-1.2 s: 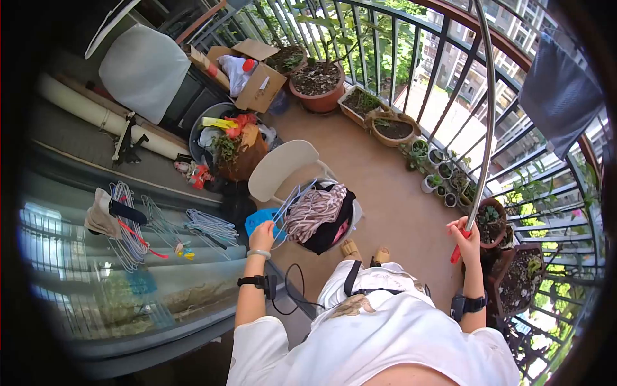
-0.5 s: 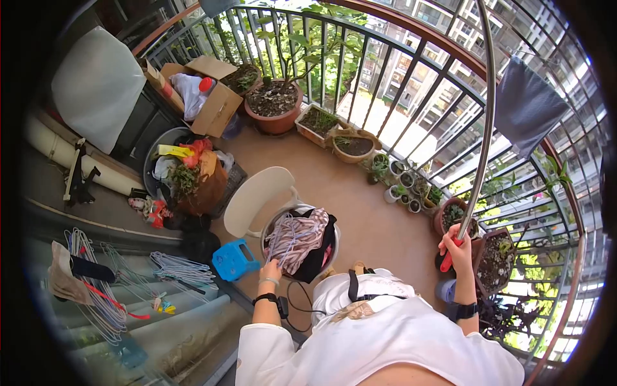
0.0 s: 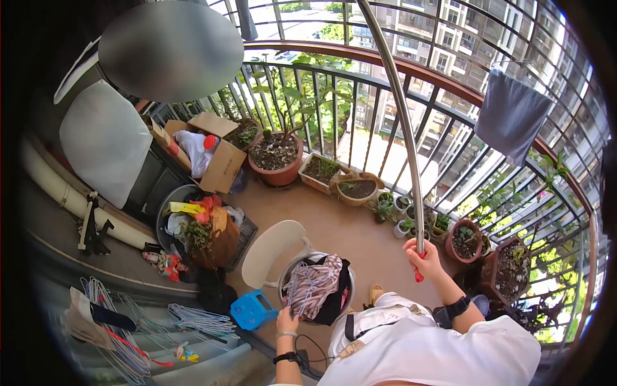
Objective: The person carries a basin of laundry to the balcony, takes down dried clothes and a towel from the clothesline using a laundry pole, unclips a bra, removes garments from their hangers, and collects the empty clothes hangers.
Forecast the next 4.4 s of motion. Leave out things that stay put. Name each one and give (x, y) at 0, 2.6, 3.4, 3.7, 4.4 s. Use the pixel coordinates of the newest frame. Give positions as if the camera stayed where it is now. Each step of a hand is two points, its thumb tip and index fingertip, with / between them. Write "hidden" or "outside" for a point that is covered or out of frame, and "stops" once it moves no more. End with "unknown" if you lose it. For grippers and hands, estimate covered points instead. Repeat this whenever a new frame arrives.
metal laundry pole with red handle: (405, 121) hidden hidden (289, 18) (245, 207)
white shorts with pink spots: hidden hidden outside (255, 21) (243, 260)
pale lavender wire hanger: hidden hidden hidden outside (115, 190)

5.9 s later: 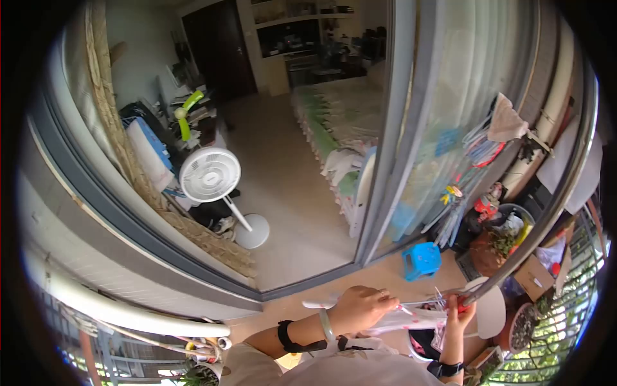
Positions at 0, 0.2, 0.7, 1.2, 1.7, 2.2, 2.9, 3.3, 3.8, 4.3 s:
metal laundry pole with red handle: (554, 207) (559, 252) (550, 277) (545, 291) (498, 372) outside outside hidden hidden hidden
white shorts with pink spots: (405, 323) (422, 306) (419, 288) (322, 202) (344, 111) (362, 133) hidden hidden hidden hidden
pale lavender wire hanger: (429, 304) (437, 286) (457, 269) (480, 258) (452, 282) (445, 296) (415, 310) (447, 349) (467, 318) (459, 319)
left hand: (386, 306)/(393, 300) (381, 283)/(388, 277) (393, 266)/(398, 264) (309, 176)/(312, 173) (356, 80)/(357, 77) (343, 167)/(348, 163) (394, 280)/(414, 275) (434, 313)/(438, 311) (464, 299)/(462, 298) (452, 314)/(450, 313)
right hand: (451, 299)/(459, 296) (479, 286)/(483, 286) (514, 264)/(512, 263) (521, 264)/(519, 265) (493, 320)/(493, 320) (471, 328)/(466, 331) (424, 342)/(423, 352) outside outside outside

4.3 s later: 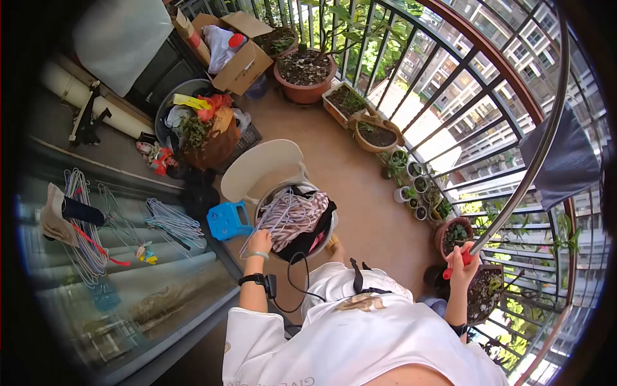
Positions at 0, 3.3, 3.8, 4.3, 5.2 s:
metal laundry pole with red handle: (545, 145) hidden hidden outside (314, 234)
blue jeans: hidden hidden outside (246, 91) (261, 346)
left hand: (269, 234)/(268, 233) (198, 226)/(174, 234) unknown

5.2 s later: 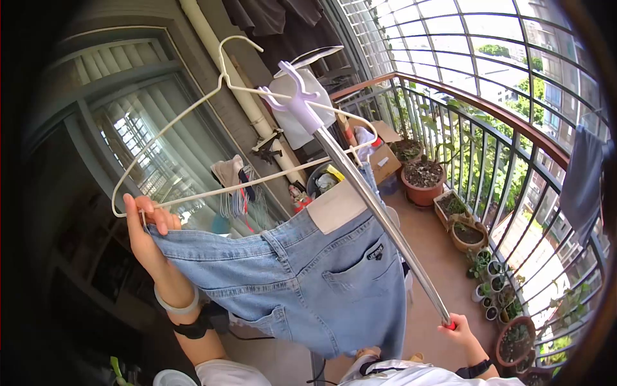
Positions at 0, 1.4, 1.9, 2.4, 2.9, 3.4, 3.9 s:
metal laundry pole with red handle: (376, 207) (236, 184) (203, 236) (343, 136) (389, 216) (364, 219) (365, 202)
blue jeans: (313, 275) (298, 349) (308, 328) (314, 315) (335, 324) (334, 324) (299, 316)
cream hanger with clips: (241, 140) (290, 324) (322, 307) (315, 293) (304, 279) (315, 273) (318, 270)
left hand: (121, 199)/(145, 210) (255, 334)/(257, 331) (270, 330)/(268, 320) (282, 318)/(283, 312) (323, 308)/(330, 295) (310, 317)/(315, 316) (271, 307)/(272, 306)
right hand: (438, 330)/(447, 328) (300, 307)/(309, 307) (319, 296)/(322, 289) (326, 265)/(335, 269) (321, 262)/(327, 265) (325, 256)/(329, 258) (329, 254)/(333, 255)

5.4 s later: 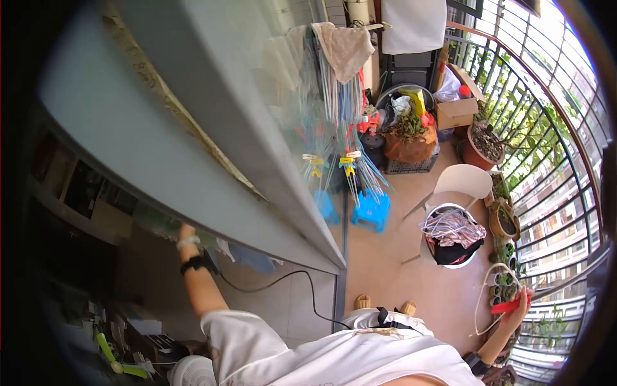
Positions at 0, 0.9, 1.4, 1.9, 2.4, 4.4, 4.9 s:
metal laundry pole with red handle: (574, 280) (539, 128) (566, 197) (591, 249) (594, 221) hidden hidden
cream hanger with clips: (495, 297) (492, 290) (491, 202) (466, 213) (453, 217) hidden hidden
left hand: (213, 222)/(211, 221) (471, 292)/(469, 294) (475, 222)/(471, 221) (452, 221)/(452, 220) (443, 232)/(440, 230) unknown
right hand: (524, 290)/(525, 291) (502, 282)/(505, 286) (530, 288)/(532, 289) (537, 295)/(538, 297) (547, 258)/(546, 258) unknown

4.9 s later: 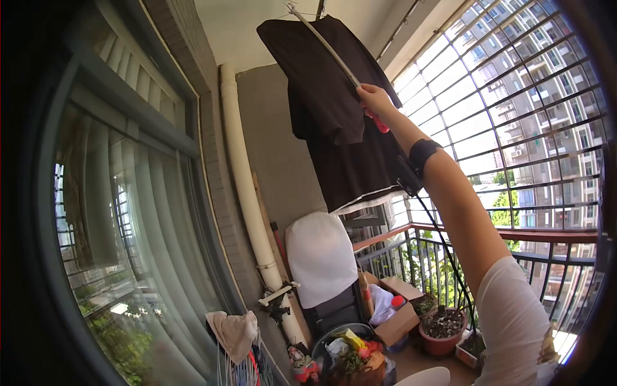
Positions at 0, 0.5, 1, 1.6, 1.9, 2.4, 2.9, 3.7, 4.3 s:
metal laundry pole with red handle: hidden (364, 158) (367, 319) outside (380, 300) (456, 300) (405, 357) (448, 364) (471, 366)
dark brown shorts: (322, 134) (296, 184) (308, 347) outside outside outside hidden hidden hidden
light blue wire hanger: (324, 50) (307, 75) (292, 276) (290, 353) (366, 377) outside outside outside outside

